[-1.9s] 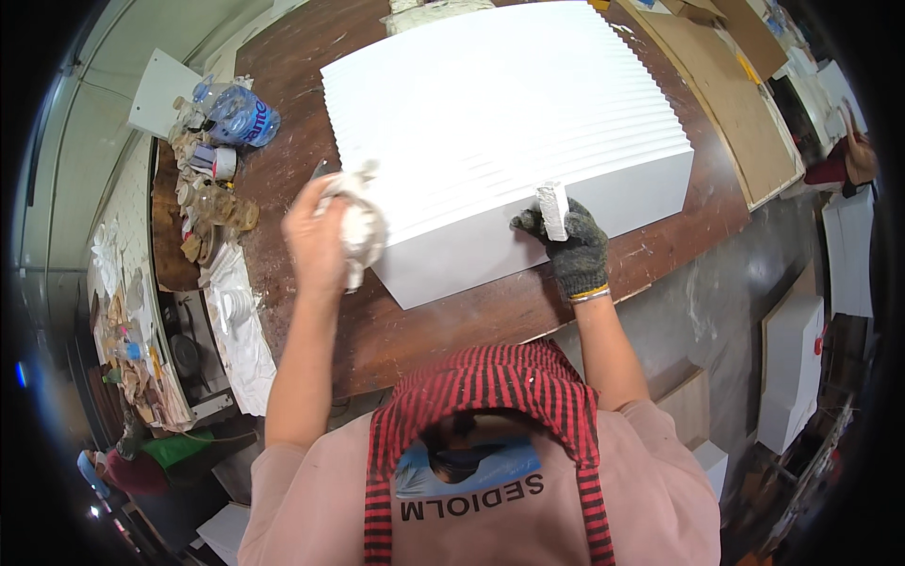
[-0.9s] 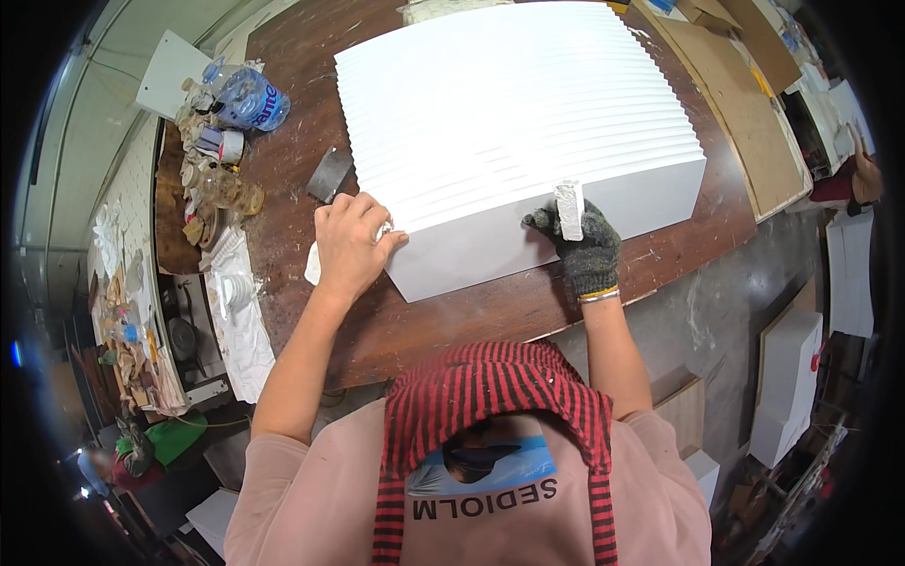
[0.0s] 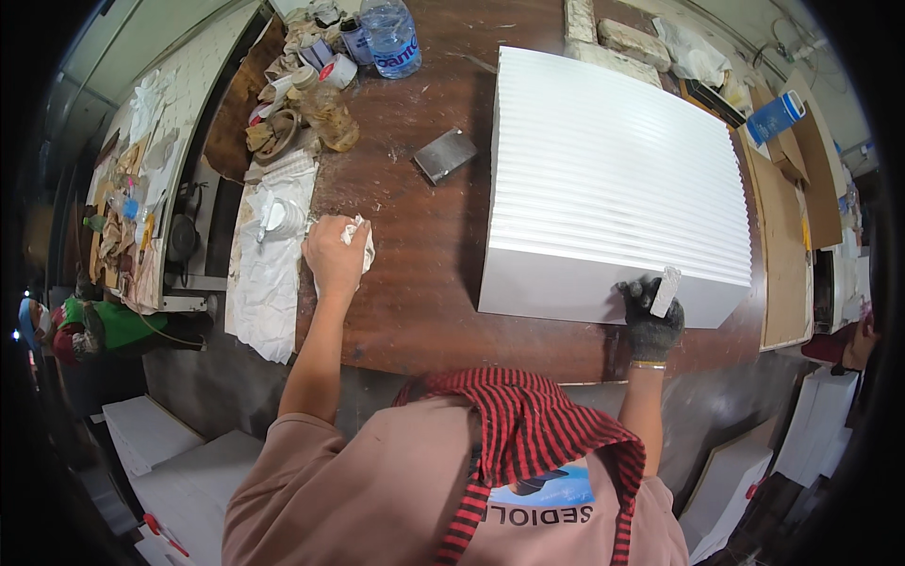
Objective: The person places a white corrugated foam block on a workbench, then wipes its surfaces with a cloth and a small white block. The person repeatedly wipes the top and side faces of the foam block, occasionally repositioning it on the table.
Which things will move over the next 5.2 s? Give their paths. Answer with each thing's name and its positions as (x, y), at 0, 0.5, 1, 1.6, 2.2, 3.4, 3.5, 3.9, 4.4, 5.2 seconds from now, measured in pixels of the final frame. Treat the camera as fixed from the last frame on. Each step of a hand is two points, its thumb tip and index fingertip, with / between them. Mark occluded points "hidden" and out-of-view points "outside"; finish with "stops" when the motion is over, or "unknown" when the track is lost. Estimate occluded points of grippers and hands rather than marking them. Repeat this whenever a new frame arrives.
crumpled white cloth: (359, 246) (369, 268) (256, 259) (330, 212) (491, 288) stops
small white block: (665, 291) (673, 296) (679, 298) (677, 297) (684, 299) (671, 311) (671, 316) (670, 322) (663, 325) (656, 318)
rectangular gray metal scraper: (444, 156) (444, 156) (444, 156) (444, 156) (439, 145) (426, 167) stops
left hand: (366, 225)/(353, 226) (354, 204)/(351, 207) (230, 269)/(219, 251) (437, 179)/(426, 151) (445, 177)/(421, 147) (463, 109)/(461, 102) (472, 95)/(474, 89) (488, 76)/(495, 77) (466, 92)/(468, 88) (460, 108)/(457, 104)
right hand: (636, 291)/(637, 284) (667, 295)/(652, 293) (671, 291)/(660, 286) (663, 294)/(661, 274) (667, 299)/(655, 297) (643, 308)/(646, 313) (641, 310)/(641, 317) (637, 312)/(644, 320) (632, 323)/(641, 318) (635, 321)/(638, 308)

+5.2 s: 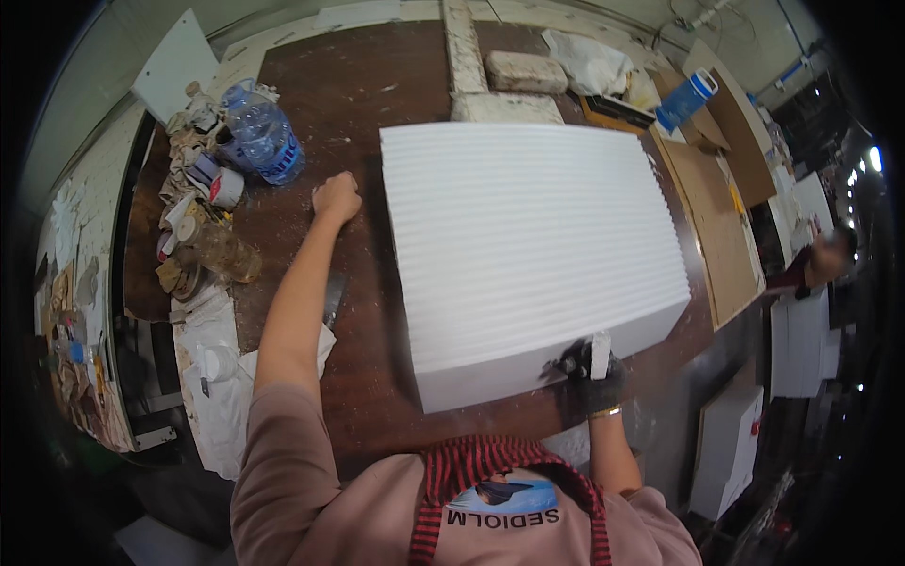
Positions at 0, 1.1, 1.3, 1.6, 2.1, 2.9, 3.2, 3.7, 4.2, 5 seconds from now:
thin narrow metal blade: hidden (576, 349) (569, 351) (438, 390) (546, 349) (509, 369) (451, 383) (429, 388) (421, 392) (510, 377)
left hand: (356, 194)/(351, 190) (551, 322)/(554, 326) (539, 317)/(544, 323) (401, 365)/(416, 364) (515, 316)/(519, 321) (464, 343)/(467, 348) (410, 364)/(416, 362) (388, 366)/(389, 368) (379, 374)/(390, 371) (463, 354)/(462, 357)
right hand: (579, 364)/(580, 350) (599, 362)/(585, 344) (615, 362)/(594, 337) (610, 358)/(590, 334) (589, 351)/(582, 342) (602, 352)/(588, 336) (605, 351)/(594, 336) (606, 347)/(598, 338) (611, 352)/(603, 341) (614, 355)/(599, 339)

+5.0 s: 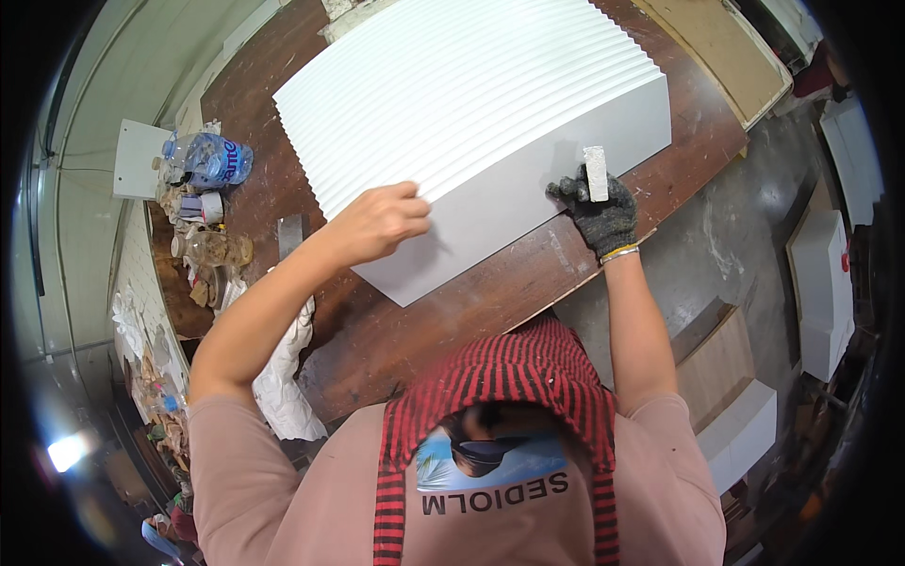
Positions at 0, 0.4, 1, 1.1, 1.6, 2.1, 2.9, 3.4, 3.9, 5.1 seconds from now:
small white block: (595, 174) (591, 176) (592, 175) (589, 175) (588, 182) (574, 190) (577, 185) (595, 178) (609, 174) (606, 166)
thin narrow metal blade: (436, 235) (423, 226) (481, 203) (434, 231) (534, 177) (637, 120) (557, 158) (355, 273) (383, 231) (368, 281)
left hand: (397, 232)/(392, 234) (385, 227)/(389, 224) (436, 197)/(438, 197) (410, 216)/(409, 217) (491, 158)/(499, 159) (609, 97)/(610, 99) (522, 135)/(521, 134) (337, 272)/(340, 268) (385, 242)/(365, 234) (372, 292)/(365, 289)
right hand: (607, 180)/(580, 168) (590, 177)/(571, 175) (575, 182)/(570, 174) (575, 181)/(567, 173) (580, 178)/(567, 176) (560, 191)/(555, 186) (566, 182)/(557, 175) (613, 187)/(586, 170) (612, 176)/(597, 174) (624, 175)/(593, 166)

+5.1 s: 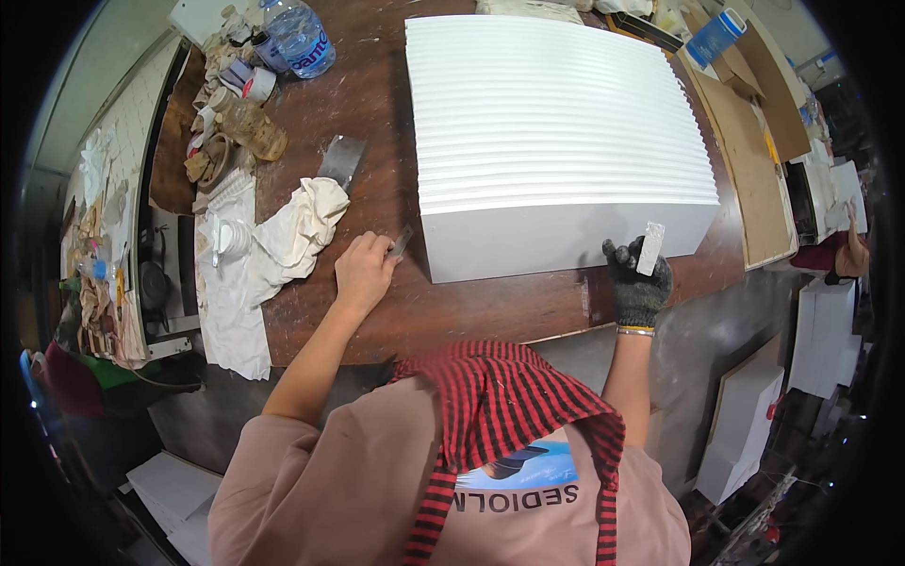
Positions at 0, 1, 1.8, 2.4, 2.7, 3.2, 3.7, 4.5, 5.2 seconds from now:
small white block: (651, 248) (432, 221) (424, 218) (511, 209) (657, 209) (697, 186) (541, 178) (430, 167) (427, 109)
thin narrow metal blade: (402, 242) (359, 214) stops
left hand: (393, 253)/(388, 247) (442, 271)/(430, 247) (443, 271)/(429, 250) (435, 270)/(417, 260) (427, 270)/(408, 264) (413, 271)/(395, 252) (423, 274)/(404, 256) (444, 277)/(420, 266) (451, 286)/(426, 274)
right hand: (660, 260)/(640, 243) (448, 243)/(455, 217) (449, 242)/(455, 213) (516, 225)/(534, 206) (646, 213)/(662, 206) (687, 190)/(696, 185) (539, 187)/(534, 181) (461, 171)/(463, 156) (450, 111)/(441, 89)

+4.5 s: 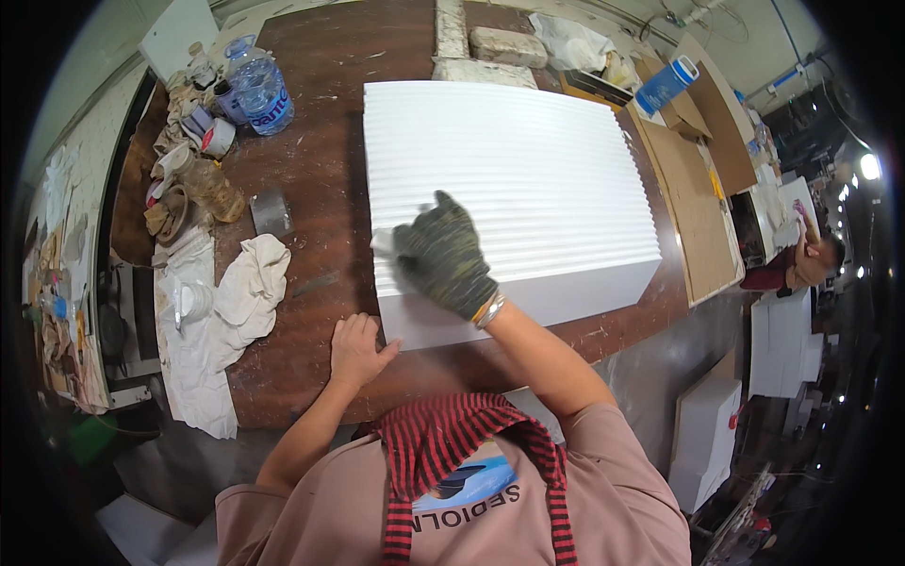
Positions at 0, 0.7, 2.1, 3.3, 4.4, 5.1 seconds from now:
small white block: (385, 243) (382, 183) (379, 75) (528, 101) (371, 195) (366, 180)
left hand: (398, 342)/(375, 331) (405, 350)/(381, 339) (403, 360)/(380, 347) (384, 365)/(362, 351) (370, 366)/(361, 339) (372, 364)/(362, 337)
right hand: (414, 247)/(416, 232) (404, 185)/(396, 162) (389, 75)/(399, 79) (530, 111)/(533, 117) (403, 194)/(407, 189) (391, 190)/(396, 187)

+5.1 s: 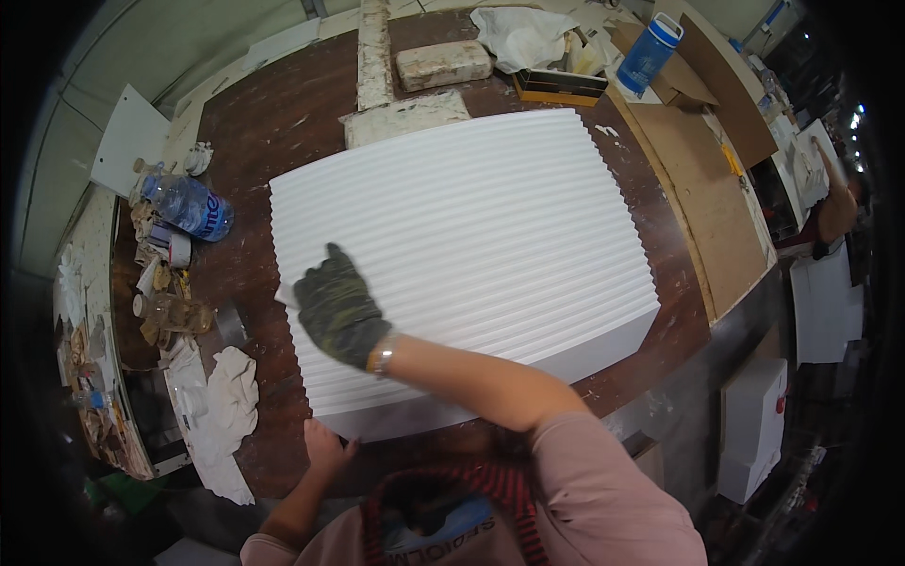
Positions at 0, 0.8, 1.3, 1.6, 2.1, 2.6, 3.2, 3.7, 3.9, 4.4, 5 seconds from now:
small white block: (287, 294) (294, 226) (283, 258) (417, 142) (542, 137) (476, 132) (582, 104) (601, 120) (559, 123) (485, 199) (621, 151)
left hand: (358, 439)/(342, 418) (369, 438)/(346, 421) (375, 435)/(351, 425) (375, 435)/(350, 424) (373, 438)/(348, 425) (363, 439)/(343, 420) (358, 444)/(341, 416) (356, 444)/(342, 420) (356, 445)/(344, 421) (351, 446)/(333, 416) (352, 438)/(325, 406)
right hand: (315, 297)/(319, 293) (309, 231)/(317, 233) (304, 243)/(321, 245) (393, 144)/(417, 159) (530, 130)/(546, 143) (490, 141)/(497, 145) (579, 111)/(585, 110) (582, 123)/(594, 126) (566, 123)/(580, 127) (513, 207)/(518, 200) (609, 151)/(619, 152)

